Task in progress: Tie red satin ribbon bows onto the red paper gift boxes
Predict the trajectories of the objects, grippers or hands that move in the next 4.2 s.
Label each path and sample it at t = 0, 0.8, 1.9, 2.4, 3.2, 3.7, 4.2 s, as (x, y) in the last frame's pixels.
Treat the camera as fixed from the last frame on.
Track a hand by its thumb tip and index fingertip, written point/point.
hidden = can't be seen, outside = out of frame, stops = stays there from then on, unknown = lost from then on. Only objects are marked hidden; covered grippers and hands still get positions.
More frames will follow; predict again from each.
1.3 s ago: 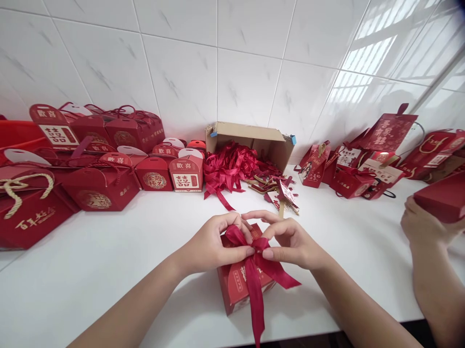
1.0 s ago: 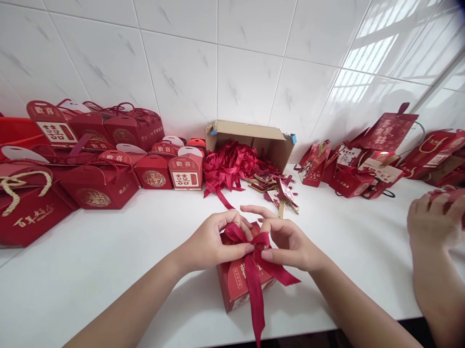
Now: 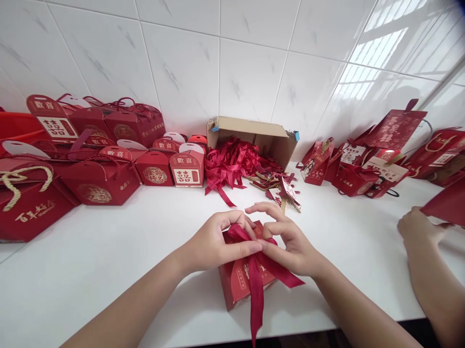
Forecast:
red paper gift box: (246, 273) (248, 280) (247, 280) (247, 278) (249, 272) (249, 270) (241, 256)
red satin ribbon bow: (256, 249) (258, 248) (257, 247) (257, 247) (258, 242) (256, 239) (252, 234)
left hand: (262, 247)/(250, 245) (260, 246)/(234, 244) (259, 244)/(245, 249) (258, 241)/(237, 250) (256, 236)/(228, 237) (256, 239)/(230, 236) (238, 205)/(237, 222)
right hand: (259, 245)/(270, 254) (270, 218)/(282, 243) (269, 234)/(268, 233) (265, 226)/(274, 228) (269, 211)/(271, 213) (271, 211)/(273, 212) (262, 213)/(259, 216)

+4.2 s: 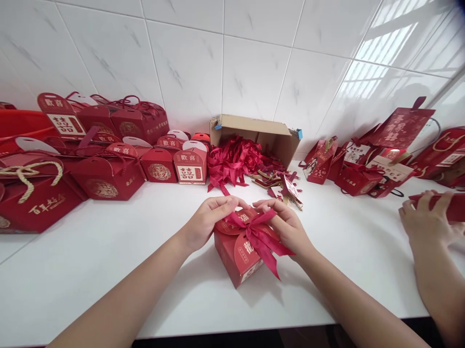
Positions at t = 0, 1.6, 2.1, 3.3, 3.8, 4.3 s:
red paper gift box: (243, 249) (246, 232) (333, 183) stops
red satin ribbon bow: (253, 228) (253, 207) (338, 168) stops
left hand: (240, 201)/(238, 217) (230, 217)/(232, 214) (228, 219)/(231, 218) (218, 208)/(216, 206) (192, 179)/(158, 168) (200, 180)/(159, 152)
right hand: (263, 208)/(260, 212) (259, 248)/(254, 203) (272, 205)/(280, 188) (250, 218)/(250, 195) (203, 194)/(208, 166) (200, 184)/(219, 155)

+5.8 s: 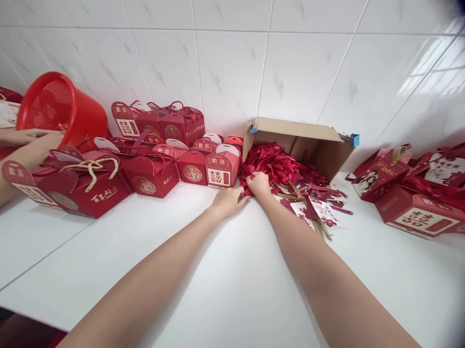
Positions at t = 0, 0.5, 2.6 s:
left hand: (250, 197)/(243, 199) (249, 193)/(243, 192) (233, 205)/(238, 214)

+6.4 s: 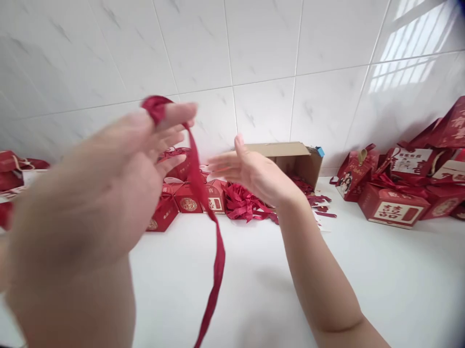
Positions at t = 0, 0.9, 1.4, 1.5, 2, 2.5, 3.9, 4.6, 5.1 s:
red paper gift box: (214, 197) (211, 197) (185, 194) (180, 198) (177, 197) (182, 204) (199, 206) (200, 208) (192, 195)
red satin ribbon: (212, 215) (220, 198) (199, 211) (202, 210) (203, 211) (201, 213) (210, 210) (204, 216) (193, 226)
left hand: (144, 119)/(174, 119) (202, 195)/(204, 196) (163, 156)/(168, 153) (157, 153)/(161, 151) (159, 156)/(163, 150) (162, 157)/(168, 153) (184, 165)/(191, 159) (191, 170)/(199, 159) (181, 162)/(184, 150)
right hand: (233, 135)/(218, 173) (226, 146)/(221, 155) (209, 161)/(211, 169) (209, 164)/(209, 168) (198, 172)/(199, 180) (191, 175)/(196, 173) (204, 163)/(209, 161) (199, 166)/(204, 152) unknown

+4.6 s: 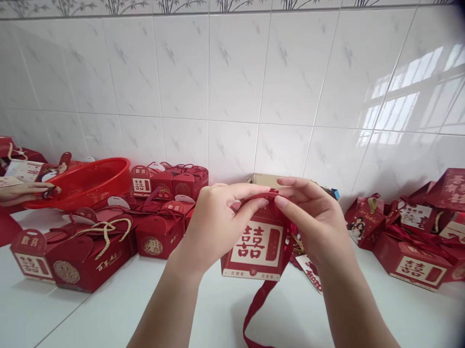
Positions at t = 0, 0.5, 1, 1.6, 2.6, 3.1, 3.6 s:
red paper gift box: (254, 240) (239, 223) (244, 258) (258, 265) (252, 265) (257, 268) (257, 269)
red satin ribbon: (283, 253) (286, 266) (289, 283) (310, 301) (278, 271) (281, 258) (284, 257)
left hand: (268, 200)/(274, 190) (248, 188)/(249, 176) (247, 197)/(246, 197) (222, 186)/(215, 182) (244, 199)/(246, 189) (250, 203)/(257, 195) (256, 204)/(262, 196)

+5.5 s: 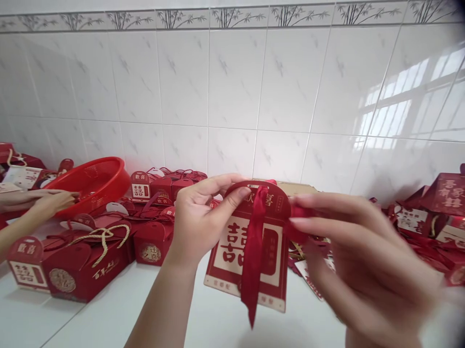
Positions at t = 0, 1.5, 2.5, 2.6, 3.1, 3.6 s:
red paper gift box: (248, 249) (237, 300) (274, 315) (274, 316) (247, 314) (261, 292)
red satin ribbon: (256, 237) (273, 234) (288, 245) (286, 248) (289, 247) (287, 226)
left hand: (251, 190)/(251, 180) (256, 197)/(252, 192) (269, 208)/(270, 185) (276, 210)/(280, 196) (209, 174)/(208, 175) (228, 179)/(223, 181)
right hand: (311, 248)/(302, 229) (292, 210)/(288, 207) (290, 209)/(288, 201) (284, 214)/(282, 207) (306, 195)/(307, 187) (300, 190)/(323, 166)

